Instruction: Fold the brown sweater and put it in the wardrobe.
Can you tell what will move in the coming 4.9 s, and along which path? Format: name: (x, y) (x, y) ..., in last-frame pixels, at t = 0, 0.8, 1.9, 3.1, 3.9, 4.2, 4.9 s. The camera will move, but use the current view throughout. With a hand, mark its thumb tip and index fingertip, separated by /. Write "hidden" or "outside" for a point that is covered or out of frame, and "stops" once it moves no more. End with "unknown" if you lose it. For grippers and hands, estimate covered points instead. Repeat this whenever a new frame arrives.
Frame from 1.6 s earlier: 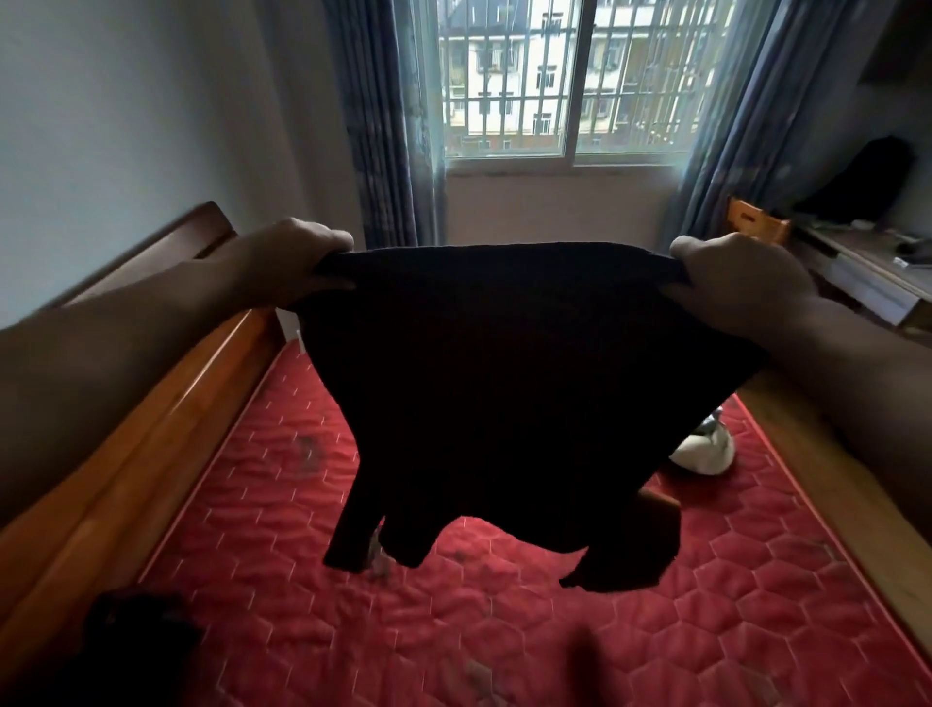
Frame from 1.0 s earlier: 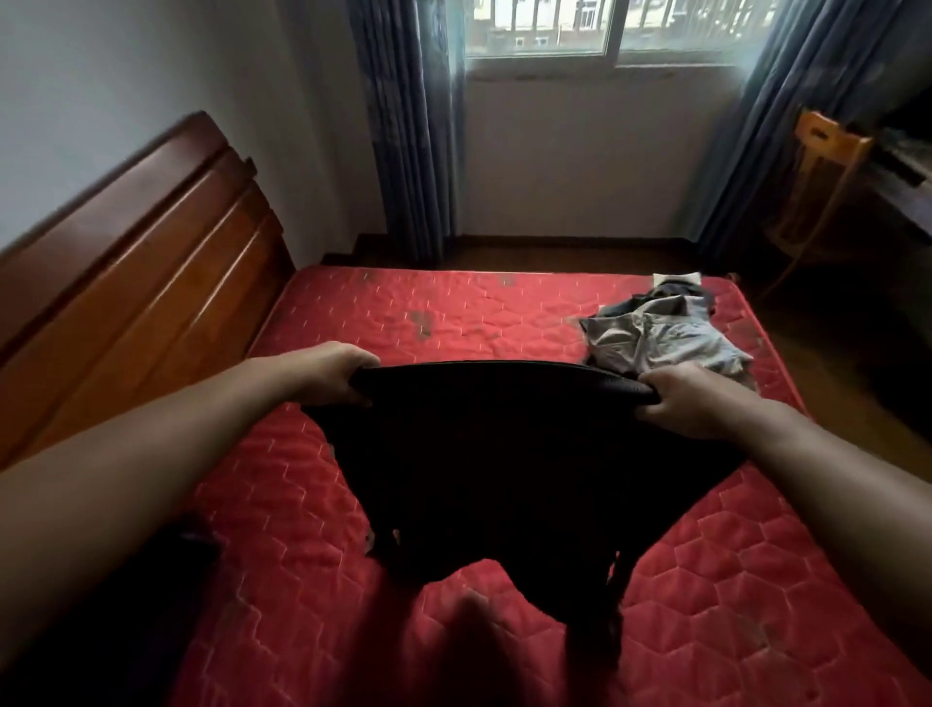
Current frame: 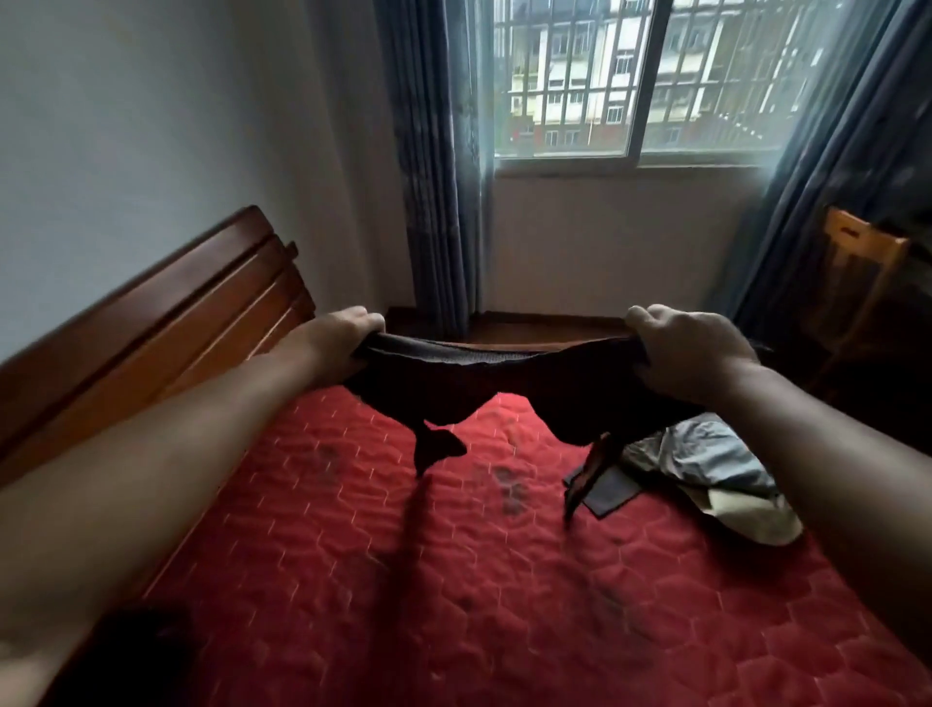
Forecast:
brown sweater: (502, 373) (512, 661) (512, 654) (504, 638) (509, 647) (511, 650) (486, 647)
left hand: (365, 360)/(373, 346) outside (487, 598)/(486, 570) (405, 562)/(417, 552) unknown
right hand: (632, 367)/(638, 333) outside (528, 596)/(536, 567) (466, 586)/(477, 546) (465, 583)/(475, 546) (464, 586)/(474, 545) (399, 595)/(417, 553)

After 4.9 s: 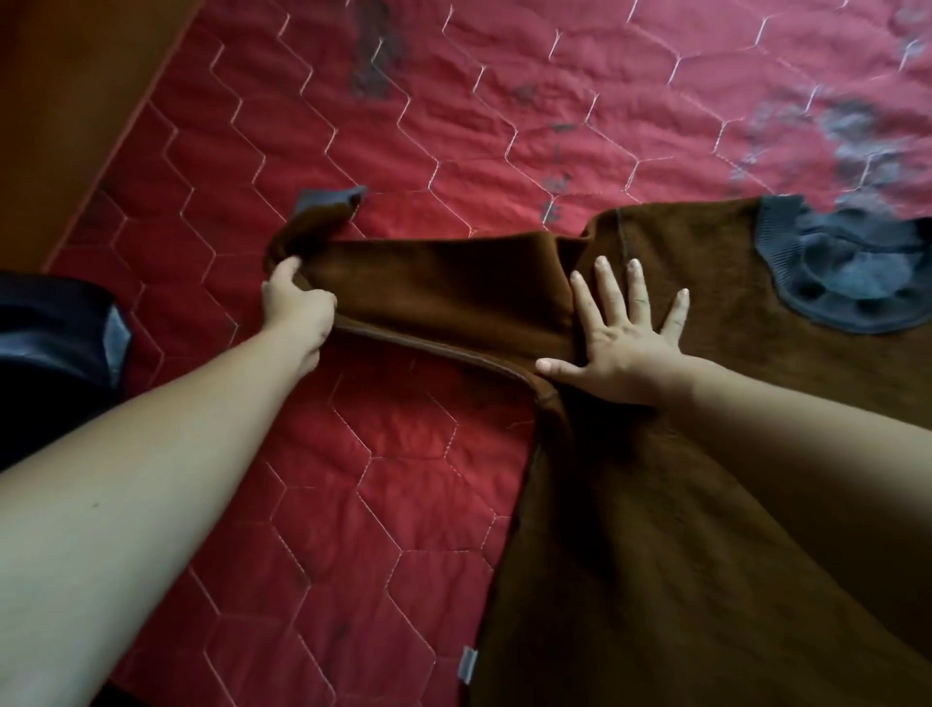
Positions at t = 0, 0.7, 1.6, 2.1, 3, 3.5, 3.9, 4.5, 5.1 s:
brown sweater: (728, 510) (830, 659) (829, 560) (831, 582) (823, 540) (821, 550) (832, 560) (838, 577) (838, 577)
left hand: (326, 304)/(299, 259) (670, 659)/(696, 624) (611, 418)/(631, 457) (594, 398)/(586, 387) (564, 416)/(536, 363) (556, 431)/(548, 360) (548, 408)/(537, 370) (607, 423)/(589, 349) (650, 478)/(638, 402)
right hand: (533, 362)/(577, 277) (753, 446)/(598, 456) (756, 694)/(738, 664) outside outside outside outside (635, 376)/(608, 294) (682, 498)/(683, 414)

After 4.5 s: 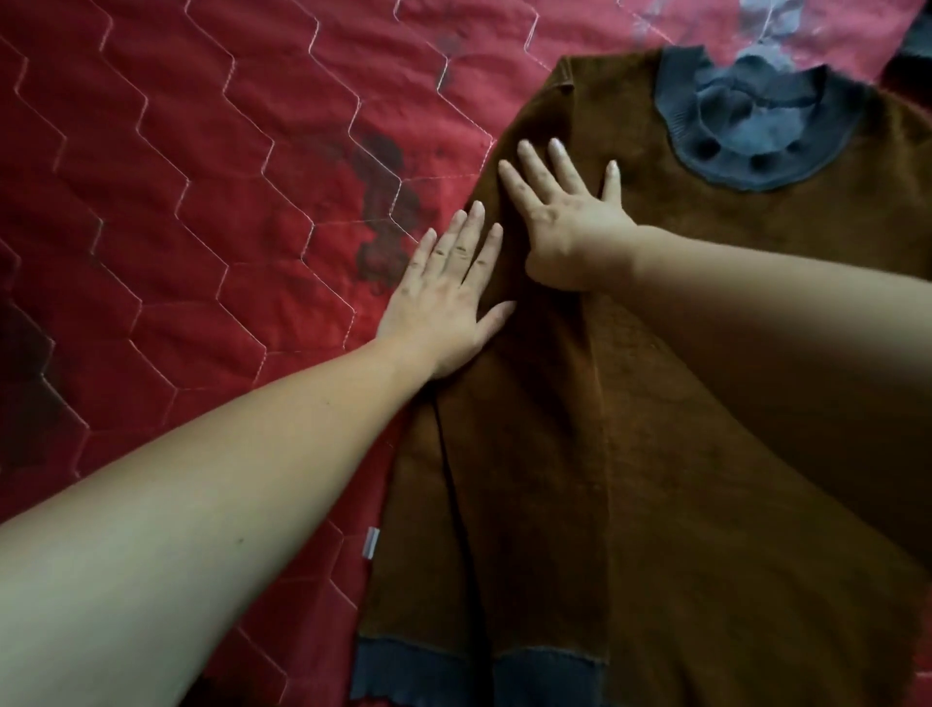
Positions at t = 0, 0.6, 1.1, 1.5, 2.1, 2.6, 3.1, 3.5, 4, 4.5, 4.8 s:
brown sweater: (699, 401) (699, 401) (699, 401) (738, 401) (764, 393) (736, 403) (686, 414) (653, 415) (656, 399) (673, 404) (666, 393)
left hand: (506, 300)/(487, 225) (548, 351)/(536, 277) (801, 368)/(865, 300) (907, 440)/outside outside outside (906, 388)/(880, 335) (877, 386)/(811, 332) (814, 318)/(808, 296) (897, 276)/(918, 245) (909, 233)/(916, 170)
right hand: (536, 253)/(507, 166) (576, 364)/(580, 286) outside outside outside outside outside (889, 521)/(888, 542) outside outside outside

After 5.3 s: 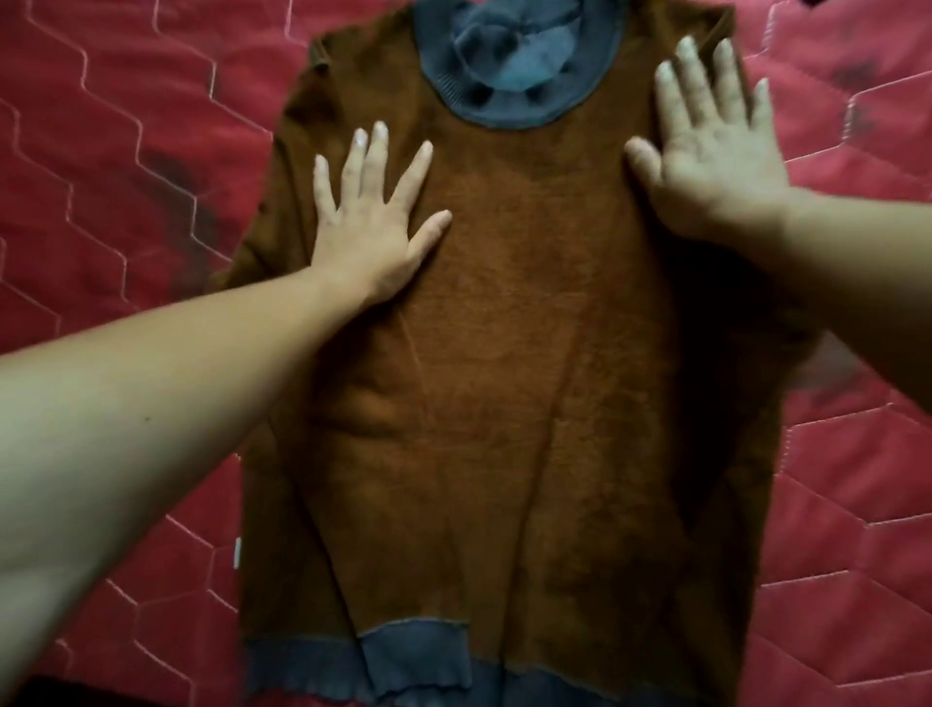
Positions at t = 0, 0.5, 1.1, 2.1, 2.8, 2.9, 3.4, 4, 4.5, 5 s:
brown sweater: (510, 350) (510, 350) (510, 350) (510, 350) (510, 350) (510, 350) (499, 363) (491, 355) (513, 251) (515, 175)
left hand: (442, 215)/(419, 150) (439, 307)/(428, 234) (448, 541)/(472, 471) (371, 690)/(388, 679) (332, 671)/(417, 645) (330, 671)/(417, 643) (346, 647)/(382, 620) (336, 604)/(382, 556) (329, 97)/(377, 76) (425, 167)/(404, 96)
right hand: (631, 146)/(668, 75) (593, 210)/(640, 140) (546, 450)/(540, 380) outside/(525, 656) outside/(549, 665) outside/(546, 658) (616, 699)/(598, 676) (590, 644)/(615, 626) (716, 19)/(726, 12) (569, 168)/(602, 92)

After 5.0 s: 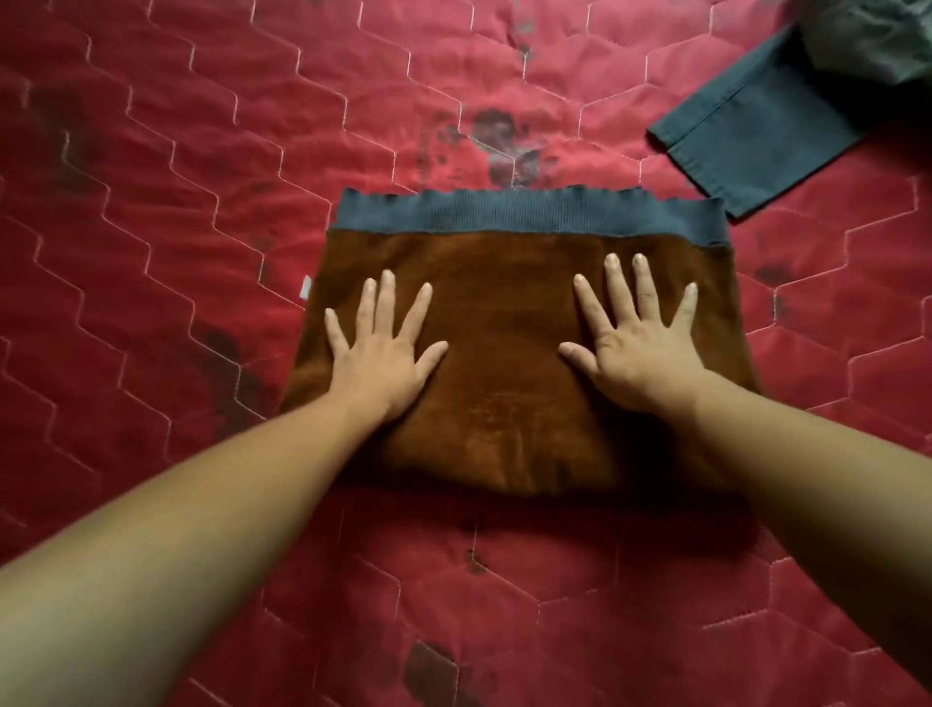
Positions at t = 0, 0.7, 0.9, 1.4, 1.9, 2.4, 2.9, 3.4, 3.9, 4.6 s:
brown sweater: (517, 343) (522, 344) (520, 346) (524, 346) (524, 346) (524, 346) (524, 346) (524, 346) (525, 348) (618, 348)
left hand: (443, 341)/(424, 285) (407, 446)/(384, 399) (400, 430)/(379, 414) (471, 447)/(455, 380) (400, 420)/(382, 354) (455, 339)/(445, 282) (449, 277)/(433, 223) (348, 401)/(323, 351) (342, 410)/(291, 370) (650, 387)/(653, 341)
right hand: (562, 342)/(583, 281) (595, 449)/(654, 426) (606, 449)/(655, 437) (537, 453)/(551, 390) (618, 441)/(635, 378) (582, 328)/(614, 271) (585, 287)/(614, 227) (658, 416)/(689, 362) (617, 464)/(646, 401) (640, 291)/(587, 349)

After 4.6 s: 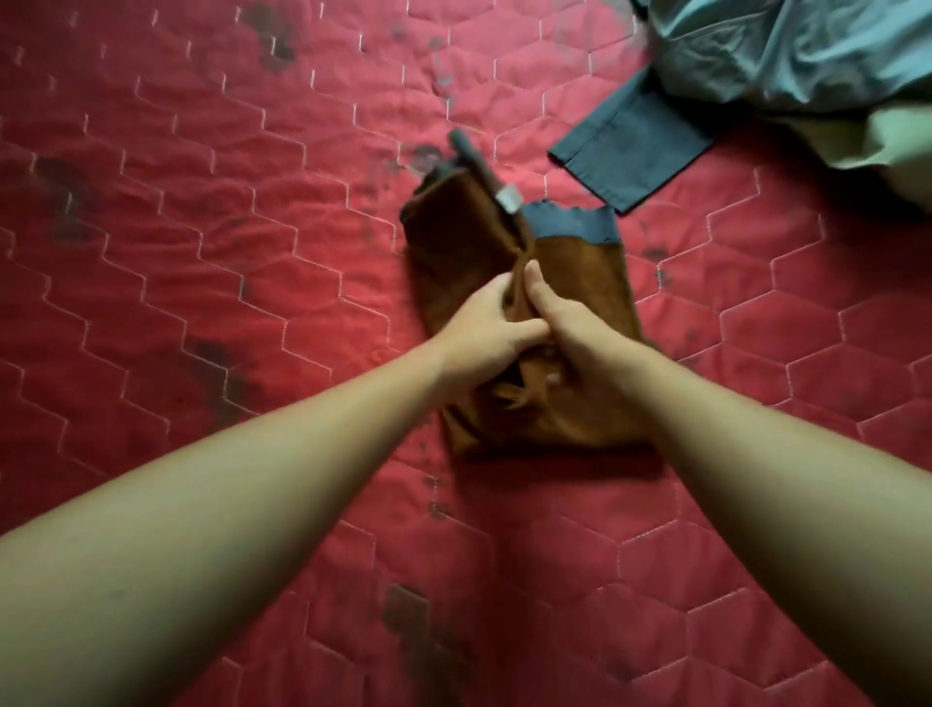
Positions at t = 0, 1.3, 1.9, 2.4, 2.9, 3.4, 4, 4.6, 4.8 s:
brown sweater: (524, 313) (560, 324) (560, 324) (551, 337) (494, 390) (494, 396) (501, 455) (363, 629) outside
left hand: (541, 334)/(540, 300) (538, 334)/(529, 287) (566, 387)/(554, 336) (524, 417)/(535, 365) (428, 415)/(416, 369) (410, 383)/(369, 329) (399, 452)/(394, 441) (131, 629)/(179, 518) outside
right hand: (520, 263)/(500, 316) (565, 309)/(584, 278) (586, 347)/(606, 298) (577, 437)/(621, 396) (503, 400)/(509, 350) (525, 329)/(558, 270) (581, 407)/(577, 428) (594, 573)/(581, 526) outside/(617, 622)

